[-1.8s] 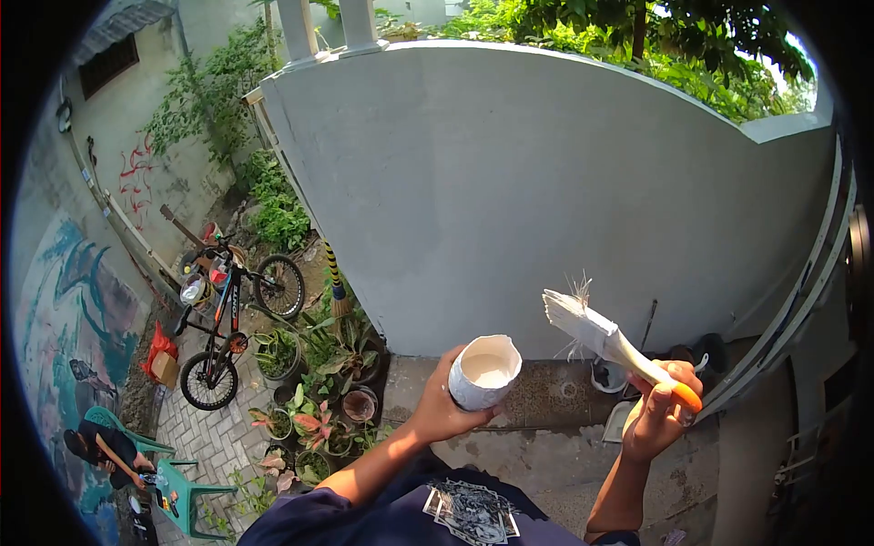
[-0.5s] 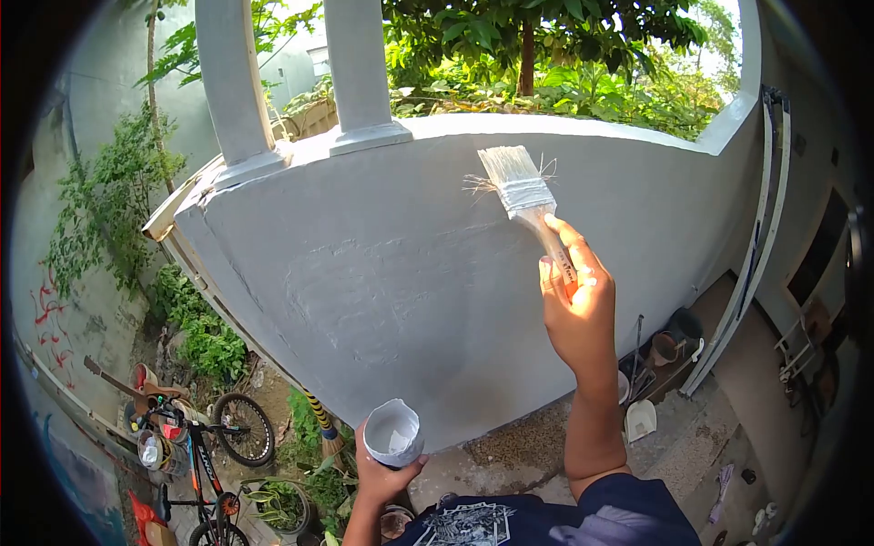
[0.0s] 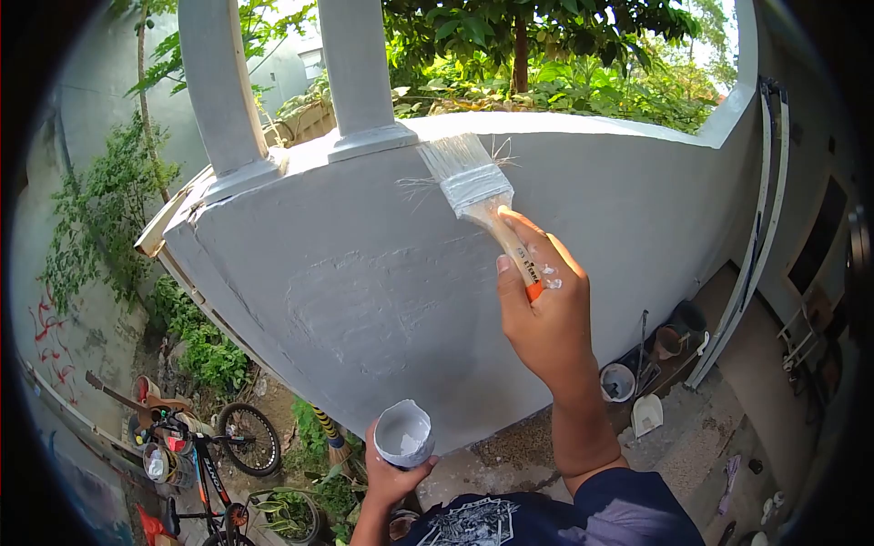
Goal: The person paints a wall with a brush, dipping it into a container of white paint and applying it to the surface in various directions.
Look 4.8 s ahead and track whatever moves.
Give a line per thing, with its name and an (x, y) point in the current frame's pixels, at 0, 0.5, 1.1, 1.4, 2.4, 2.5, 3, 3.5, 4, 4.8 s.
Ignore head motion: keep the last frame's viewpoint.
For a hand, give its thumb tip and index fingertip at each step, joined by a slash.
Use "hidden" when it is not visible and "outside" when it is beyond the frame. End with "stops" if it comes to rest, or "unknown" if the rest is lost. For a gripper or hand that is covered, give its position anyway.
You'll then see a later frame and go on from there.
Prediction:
paintbrush with orange-tipped handle: (485, 205) (507, 204) (463, 209) (550, 203) (522, 312) (532, 246) (495, 295) (433, 249) (380, 218) (316, 206)
right hand: (506, 262)/(505, 220) (525, 269)/(528, 221) (499, 268)/(493, 220) (572, 258)/(576, 220) (547, 329)/(540, 311) (567, 274)/(562, 251) (530, 331)/(521, 308) (482, 298)/(465, 259) (436, 244)/(430, 219) (366, 241)/(367, 207)

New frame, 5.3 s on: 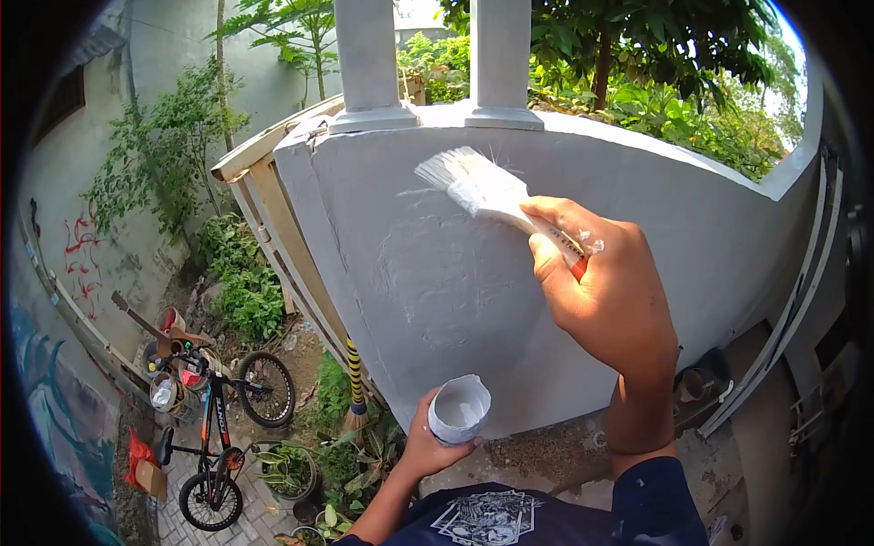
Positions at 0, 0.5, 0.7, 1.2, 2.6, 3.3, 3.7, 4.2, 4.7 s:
paintbrush with orange-tipped handle: (497, 201) (445, 193) (400, 162) (595, 194) (603, 280) (594, 248) (592, 280) (563, 347) (599, 359)
small white paint cup: (459, 409) (467, 412) (478, 413) (467, 419) hidden (481, 412) (464, 412) (468, 414) (512, 429)
right hand: (549, 242)/(538, 209) (507, 247)/(491, 210) (448, 191)/(446, 177) (624, 241)/(616, 224) (613, 307)/(614, 297) (604, 287)/(603, 270) (611, 301)/(609, 287) (572, 370)/(574, 360) (606, 376)/(608, 369)

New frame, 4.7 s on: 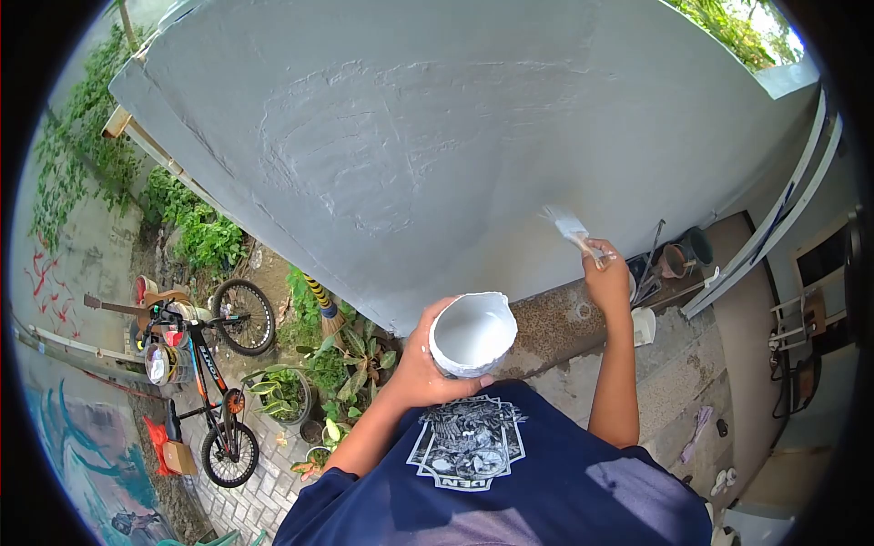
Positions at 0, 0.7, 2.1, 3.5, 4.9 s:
paintbrush with orange-tipped handle: (576, 233) (676, 297) hidden (767, 291) (690, 195)
small white paint cup: (472, 334) (551, 328) (662, 341) (708, 307) (578, 275)
left hand: (488, 381)/(462, 300) (564, 365)/(534, 293) (669, 377)/(660, 311) (714, 340)/(703, 278) (599, 316)/(565, 249)
right hand: (586, 255)/(588, 246) (714, 312)/(714, 278) (772, 338)/(770, 330) (782, 320)/(788, 312) (707, 237)/(710, 206)

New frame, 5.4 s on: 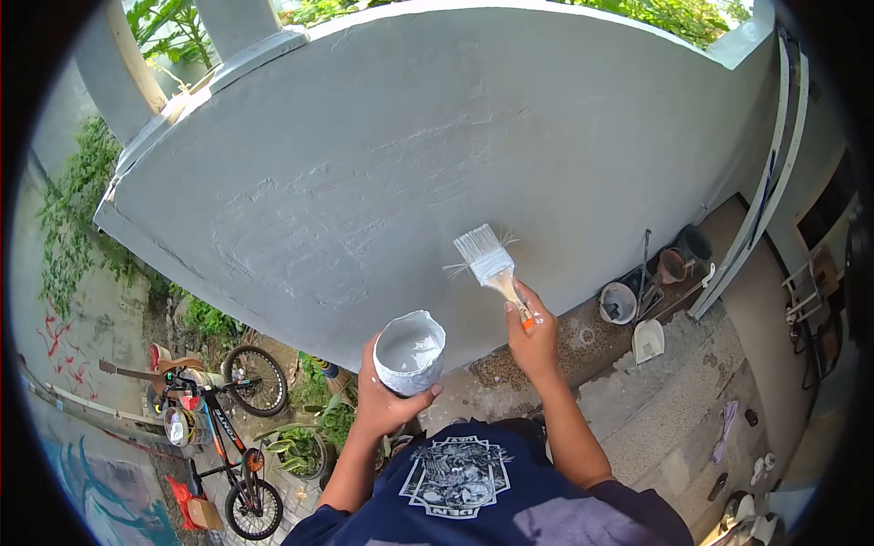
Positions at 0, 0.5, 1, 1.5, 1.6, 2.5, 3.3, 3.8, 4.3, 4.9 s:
paintbrush with orange-tipped handle: (497, 272) (490, 295) (484, 199) (481, 253) (482, 192) (469, 214) (490, 231) (492, 317) (465, 223) (483, 240)
small white paint cup: (410, 352) (386, 363) (383, 364) (380, 364) (383, 363) (375, 367) (385, 363) (385, 371) (379, 370) (376, 372)
left hand: (439, 390)/(396, 332) (413, 401)/(375, 343) unknown
right hand: (510, 306)/(514, 284) (501, 314)/(506, 299) (502, 239)/(508, 213) (495, 278)/(499, 260) (506, 227)/(511, 201) (492, 256)/(495, 232) (505, 265)/(510, 242) (497, 325)/(504, 317) (479, 262)/(483, 239) (503, 266)/(510, 244)

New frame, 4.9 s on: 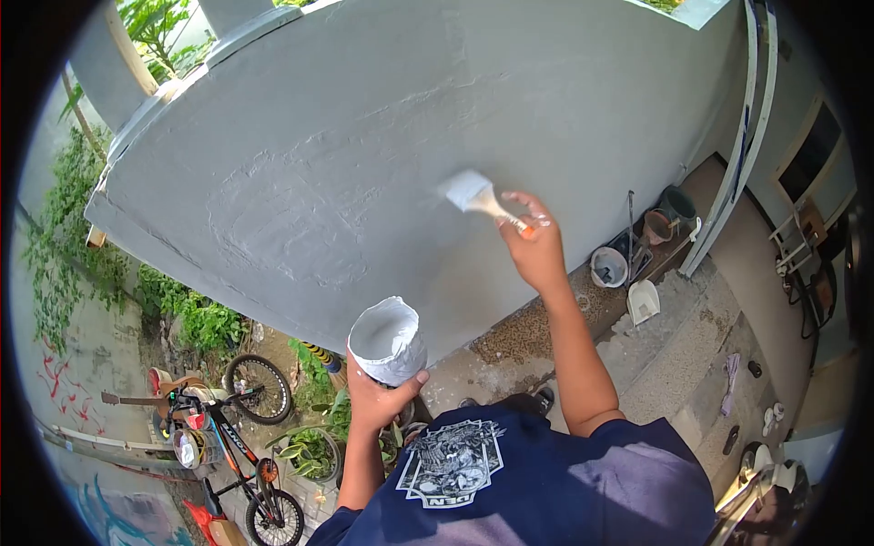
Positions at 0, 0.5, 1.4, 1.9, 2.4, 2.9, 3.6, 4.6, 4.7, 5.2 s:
paintbrush with orange-tipped handle: (478, 197) (464, 272) (472, 305) (462, 272) (474, 190) (468, 328) (467, 256) (470, 276) (470, 249) (481, 275)
small white paint cup: (386, 341) (384, 337) (384, 336) (384, 335) (384, 335) (360, 344) (374, 327) (360, 338) (361, 334) (370, 330)
right hand: (500, 220)/(504, 198) (472, 297)/(475, 284) (476, 314)/(482, 310) (468, 294)/(471, 286) (477, 230)/(477, 219) (468, 331)/(478, 332) (470, 276)/(468, 284) (477, 281)/(483, 298) (481, 258)/(486, 278) (486, 285)/(490, 302)

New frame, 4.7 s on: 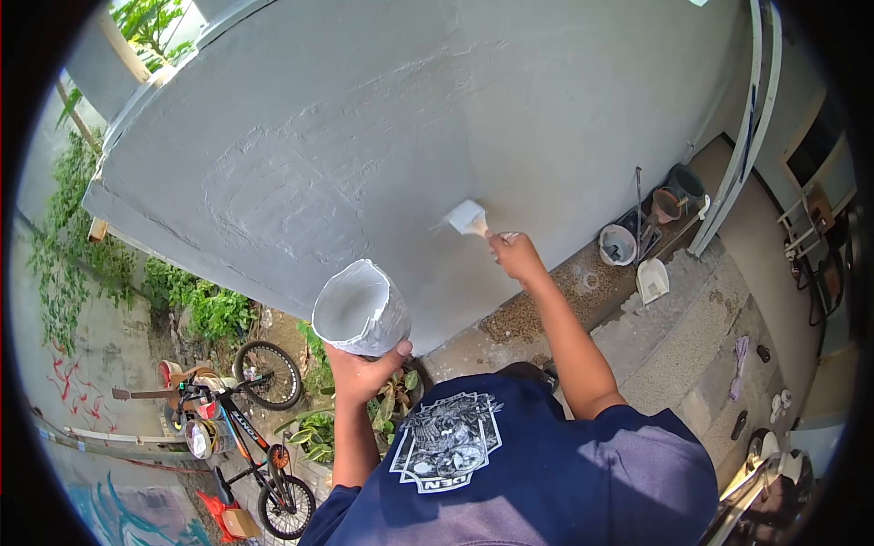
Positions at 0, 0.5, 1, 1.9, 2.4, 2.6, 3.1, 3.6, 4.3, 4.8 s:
paintbrush with orange-tipped handle: (474, 222) (486, 250) (473, 105) (504, 143) (502, 276) (524, 107) (503, 106) outside (471, 220) (356, 355)
small white paint cup: (361, 308) (369, 304) (369, 304) (377, 324) (418, 318) (424, 318) (412, 333) (388, 348) (356, 360) (380, 343)
left hand: (407, 344)/(367, 296) (413, 339)/(376, 294) (411, 338)/(373, 294) (418, 355)/(371, 306) (466, 349)/(403, 296) (476, 348)/(409, 300) (460, 366)/(401, 315) (433, 382)/(380, 329) (395, 389)/(329, 340) (415, 374)/(345, 321)
right hand: (486, 231)/(491, 252) (492, 260)/(496, 277) (491, 142)/(486, 180) (515, 176)/(505, 202) (521, 278)/(524, 283) (570, 117)/(563, 117) (530, 120)/(526, 88) outside (519, 239)/(507, 218) (460, 362)/(425, 347)

